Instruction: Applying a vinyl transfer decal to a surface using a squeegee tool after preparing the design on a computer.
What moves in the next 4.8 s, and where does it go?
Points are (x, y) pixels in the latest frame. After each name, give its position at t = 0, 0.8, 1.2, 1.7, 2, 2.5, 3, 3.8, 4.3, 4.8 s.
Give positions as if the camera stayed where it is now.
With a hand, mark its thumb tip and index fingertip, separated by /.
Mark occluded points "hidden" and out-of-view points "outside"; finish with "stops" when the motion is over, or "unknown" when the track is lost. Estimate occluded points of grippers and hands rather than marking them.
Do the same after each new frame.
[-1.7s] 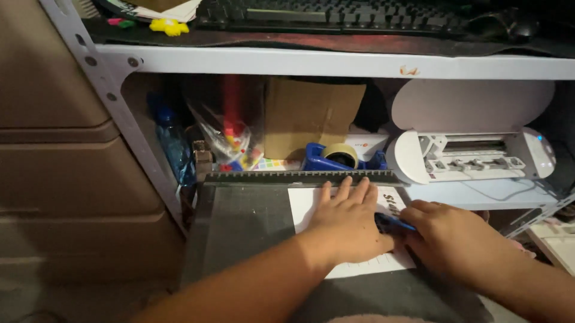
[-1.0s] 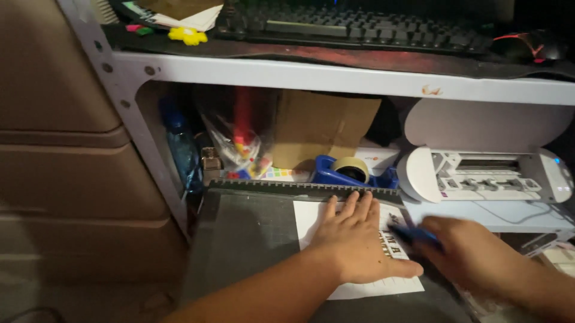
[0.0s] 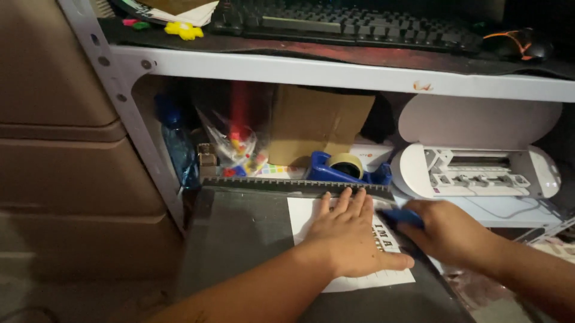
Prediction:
blue squeegee with black felt edge: (402, 218) (418, 236) (448, 238) (440, 244) (469, 266) (481, 261) (535, 246) outside outside (574, 231)
white decal sheet with gold lettering: (350, 244) (350, 244) (350, 244) (350, 244) (350, 244) (362, 247) (391, 212) (427, 212) (421, 215) (404, 218)
clear gridded cutting mat: (301, 262) (301, 262) (301, 262) (301, 262) (301, 262) (327, 269) (363, 264) (387, 284) (383, 285) (367, 278)
left hand: (415, 264)/(369, 197) (419, 265)/(377, 201) (414, 242)/(384, 199) (410, 246)/(382, 202) (413, 246)/(376, 196) (408, 236)/(374, 198) (430, 168)/(421, 162) (509, 119)/(492, 114) (493, 125)/(473, 128) (431, 146)/(407, 137)
right hand: (403, 230)/(410, 226) (419, 245)/(425, 248) (416, 214)/(420, 197) (407, 220)/(412, 205) (442, 233)/(465, 225) (459, 243)/(458, 221) (522, 222)/(512, 213) outside outside/(567, 181) (572, 198)/(547, 186)

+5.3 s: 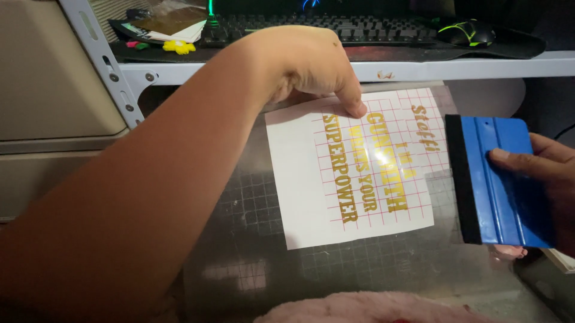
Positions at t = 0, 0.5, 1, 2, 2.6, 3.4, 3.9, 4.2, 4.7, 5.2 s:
blue squeegee with black felt edge: (496, 181) (486, 189) (483, 191) (470, 199) (497, 194) (375, 205) (371, 211) (376, 207) (400, 198) (409, 209)
white decal sheet with gold lettering: (355, 169) (353, 175) (351, 177) (351, 180) (363, 192) (333, 191) stops
clear gridded cutting mat: (331, 217) (329, 222) (329, 223) (327, 224) (336, 231) (319, 217) stops
left hand: (361, 114)/(352, 108) (354, 128)/(344, 122) (349, 137)/(340, 130) (348, 138)/(338, 137) (357, 157)/(351, 146) (377, 220)/(350, 185) (371, 223)/(349, 181) (370, 224)/(347, 186) (377, 222)/(335, 183) (364, 239)/(334, 180)
right hand: (490, 154)/(483, 156) (482, 164)/(474, 160) (479, 167)/(475, 159) (467, 176)/(462, 165) (490, 171)/(500, 163) (381, 219)/(362, 200) (371, 228)/(352, 196) (375, 234)/(360, 200) (350, 191)/(358, 171) (372, 183)/(371, 173)

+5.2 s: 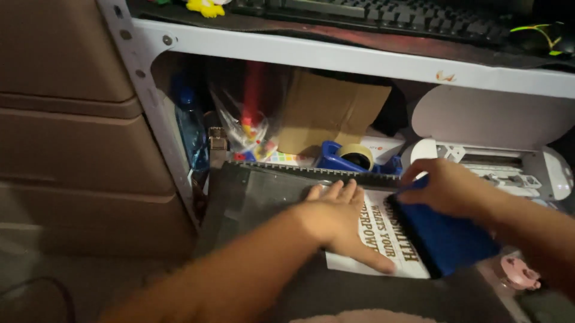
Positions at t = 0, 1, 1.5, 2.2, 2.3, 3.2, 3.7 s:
blue squeegee with black felt edge: (440, 233) (446, 240) (441, 232) (462, 247) (458, 243) (421, 238) (417, 235)
left hand: (395, 271)/(360, 188) (434, 273)/(383, 186) (436, 269)/(387, 189) (415, 273)/(381, 199) (414, 272)/(380, 198) (412, 279)/(368, 196) (412, 284)/(364, 197)
right hand: (401, 197)/(401, 185) (420, 225)/(423, 203) (417, 217)/(425, 195) (430, 227)/(454, 212) (426, 224)/(451, 205) (388, 220)/(417, 199) (387, 219)/(419, 200)

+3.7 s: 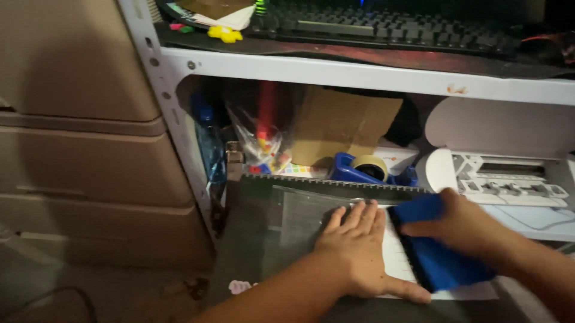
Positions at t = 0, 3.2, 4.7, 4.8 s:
blue squeegee with black felt edge: (436, 247) hidden (476, 300) (478, 301)
white decal sheet with gold lettering: (400, 258) (533, 263) (376, 210) (376, 217)
clear gridded cutting mat: (382, 267) (379, 301) (333, 262) (332, 261)
left hand: (431, 296)/(379, 208) (490, 279)/(469, 269) (417, 238)/(397, 240) (409, 243)/(396, 244)

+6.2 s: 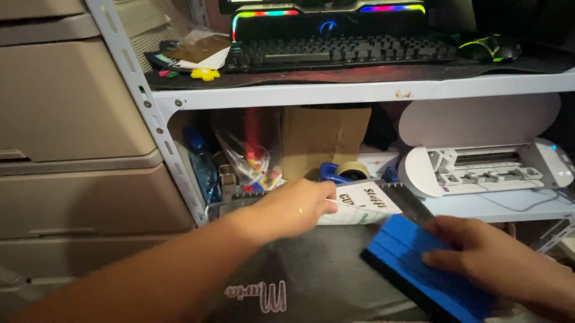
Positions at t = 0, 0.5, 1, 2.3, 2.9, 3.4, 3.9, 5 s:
blue squeegee with black felt edge: (424, 267) (376, 278) (385, 267) (404, 284) (401, 286) (406, 285) (402, 288) (399, 305)
white decal sheet with gold lettering: (358, 205) (355, 202) (395, 190) (457, 171) (432, 181) (446, 157) (465, 166) (325, 242)
clear gridded cutting mat: (319, 260) (306, 257) (306, 257) (317, 251) (316, 254) (320, 253) (320, 256) (312, 251)
left hand: (334, 207)/(328, 208) (357, 178)/(347, 180) (419, 177)/(413, 172) (394, 266)/(390, 242) (391, 271)/(390, 245) (392, 269)/(390, 245) (390, 273)/(389, 250) (405, 317)/(421, 305)
right hand: (420, 257)/(417, 247) (371, 262)/(359, 242) (380, 227)/(421, 214) (480, 179)/(466, 184) (413, 211)/(427, 217) (437, 188)/(437, 188) (483, 220)/(452, 187) (386, 255)/(373, 244)

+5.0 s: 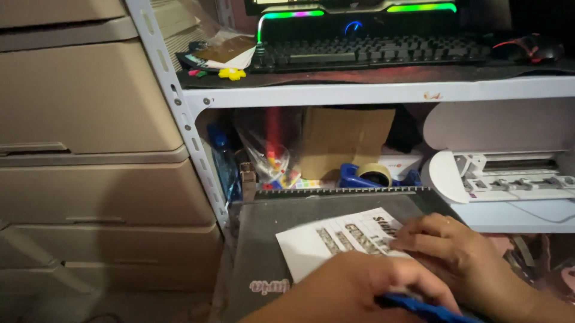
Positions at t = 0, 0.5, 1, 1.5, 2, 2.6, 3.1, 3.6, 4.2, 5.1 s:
blue squeegee with black felt edge: (422, 310) (407, 258) (418, 234) (396, 242) (354, 223) (322, 231) (320, 226) (355, 203) (340, 186) (343, 195)
white decal sheet with gold lettering: (346, 242) (349, 267) stops
left hand: (431, 321)/(447, 310) (371, 243)/(369, 240) (338, 259)/(305, 212) (373, 297)/(328, 229) (351, 286)/(307, 225) (337, 283)/(292, 226) (333, 280)/(288, 219) (326, 264)/(297, 208) (342, 246)/(306, 201) (341, 255)/(306, 202)
right hand: (408, 260)/(394, 248) (422, 235)/(395, 216) (423, 216)/(418, 205) (389, 240)/(403, 207) (338, 223)/(356, 191) (313, 228)/(331, 191) (311, 227)/(329, 195) (342, 214)/(353, 179) (328, 207)/(330, 174) (329, 213)/(320, 178)

